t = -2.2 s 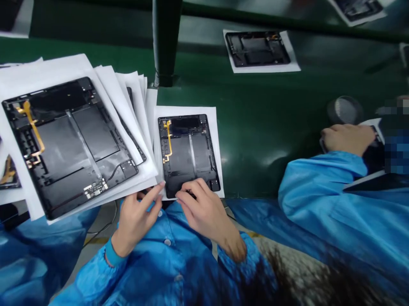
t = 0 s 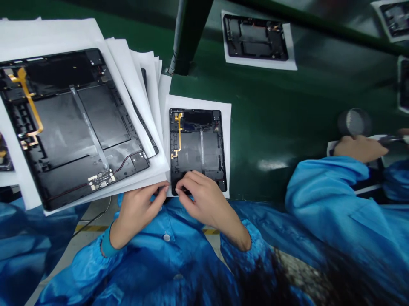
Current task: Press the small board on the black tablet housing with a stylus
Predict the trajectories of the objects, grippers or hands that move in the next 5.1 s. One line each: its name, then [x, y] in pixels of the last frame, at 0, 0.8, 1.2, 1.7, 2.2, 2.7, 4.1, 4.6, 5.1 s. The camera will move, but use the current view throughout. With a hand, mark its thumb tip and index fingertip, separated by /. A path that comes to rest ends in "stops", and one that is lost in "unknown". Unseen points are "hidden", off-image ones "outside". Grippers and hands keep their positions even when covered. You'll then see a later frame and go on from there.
thin black stylus: hidden hidden hidden hidden hidden hidden [201, 208] [212, 206] [208, 206]
left hand: [167, 186]/[167, 184] [170, 183]/[168, 184] [168, 179]/[165, 189] [171, 180]/[165, 190] [172, 179]/[168, 191] [168, 180]/[166, 191] unknown
right hand: [179, 189]/[176, 192] [176, 187]/[175, 189] [176, 185]/[177, 189] [177, 186]/[175, 190] [178, 186]/[175, 190] [179, 186]/[175, 189] [198, 200]/[190, 186] [204, 207]/[192, 192] [198, 203]/[189, 194]

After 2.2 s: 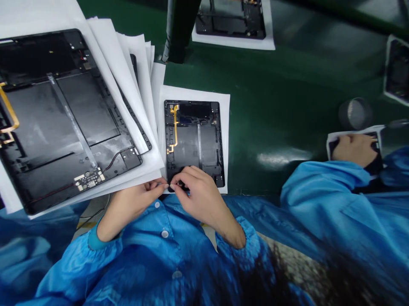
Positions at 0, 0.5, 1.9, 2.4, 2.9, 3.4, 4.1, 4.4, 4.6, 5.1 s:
thin black stylus: hidden hidden [198, 205] [209, 203] [206, 204] [201, 207] [201, 203] [203, 198] [210, 198] [216, 196]
right hand: [174, 183]/[171, 187] [175, 183]/[171, 187] [195, 197]/[186, 183] [201, 204]/[189, 189] [195, 201]/[186, 191] [186, 199]/[182, 193] [189, 193]/[184, 192] [193, 192]/[187, 189] [199, 192]/[192, 188] [206, 189]/[199, 187]

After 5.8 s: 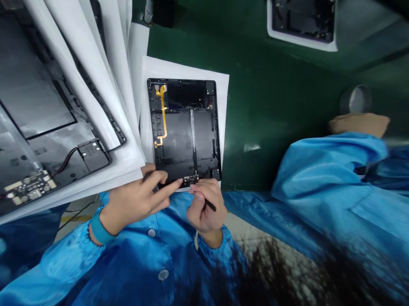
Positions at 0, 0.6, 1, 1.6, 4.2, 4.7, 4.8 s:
thin black stylus: [207, 202] [204, 194] [205, 200] [185, 196] hidden hidden [178, 209]
left hand: [169, 191]/[178, 178] [168, 198]/[165, 176] [156, 204]/[151, 183] [155, 198]/[158, 185] [148, 187]/[163, 185] [147, 190]/[160, 186] [142, 199]/[157, 197]
right hand: [197, 191]/[189, 189] [194, 187]/[187, 184] [191, 192]/[184, 189] [175, 188]/[164, 190] unknown

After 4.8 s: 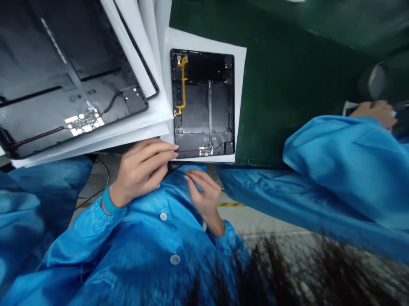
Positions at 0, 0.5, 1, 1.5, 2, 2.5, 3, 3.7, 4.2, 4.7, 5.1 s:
thin black stylus: [194, 181] [215, 187] [213, 159] [206, 160] [203, 161] [210, 154] [218, 153] [227, 155] [230, 152] [226, 157] [217, 172]
small translucent film piece: hidden [193, 179] [168, 148] [168, 149] [168, 151] hidden hidden hidden [170, 158] stops
left hand: [165, 160]/[179, 157] [182, 181]/[200, 176] [172, 158]/[178, 148] [177, 152]/[180, 153] [171, 156]/[179, 153] [170, 158]/[178, 155] [171, 161]/[178, 156] [170, 163]/[189, 152] [176, 167]/[190, 152] [175, 161]/[195, 149] [183, 165]/[179, 151]
right hand: [185, 174]/[183, 173] [202, 185]/[196, 177] [198, 158]/[195, 148] [190, 154]/[193, 156] [187, 154]/[190, 157] [197, 149]/[195, 153] [201, 149]/[202, 153] [207, 150]/[210, 154] [212, 150]/[216, 152] [208, 152]/[212, 156] [204, 162]/[207, 167]

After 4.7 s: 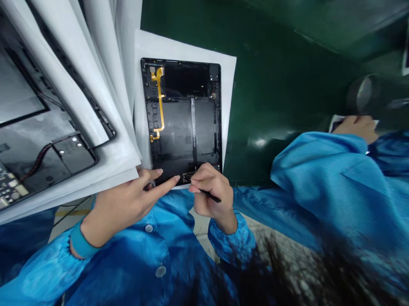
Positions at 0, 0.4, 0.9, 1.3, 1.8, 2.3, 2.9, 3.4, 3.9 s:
thin black stylus: [208, 194] [199, 207] [204, 202] [205, 200] [204, 202] [203, 203] [203, 202] [203, 201] [220, 199]
left hand: [155, 188]/[176, 177] [162, 196]/[160, 172] [155, 194]/[132, 178] [151, 182]/[176, 181] [153, 181]/[179, 179] [154, 183]/[180, 178] [155, 183]/[179, 178] [152, 182]/[179, 180] [150, 189]/[167, 184]
right hand: [189, 184]/[192, 193] [186, 191]/[188, 202] [186, 190]/[190, 195] [187, 190]/[192, 195] [187, 190]/[189, 192] [186, 192]/[189, 193] [187, 191]/[190, 193] [191, 188]/[192, 193] [210, 194]/[205, 190]

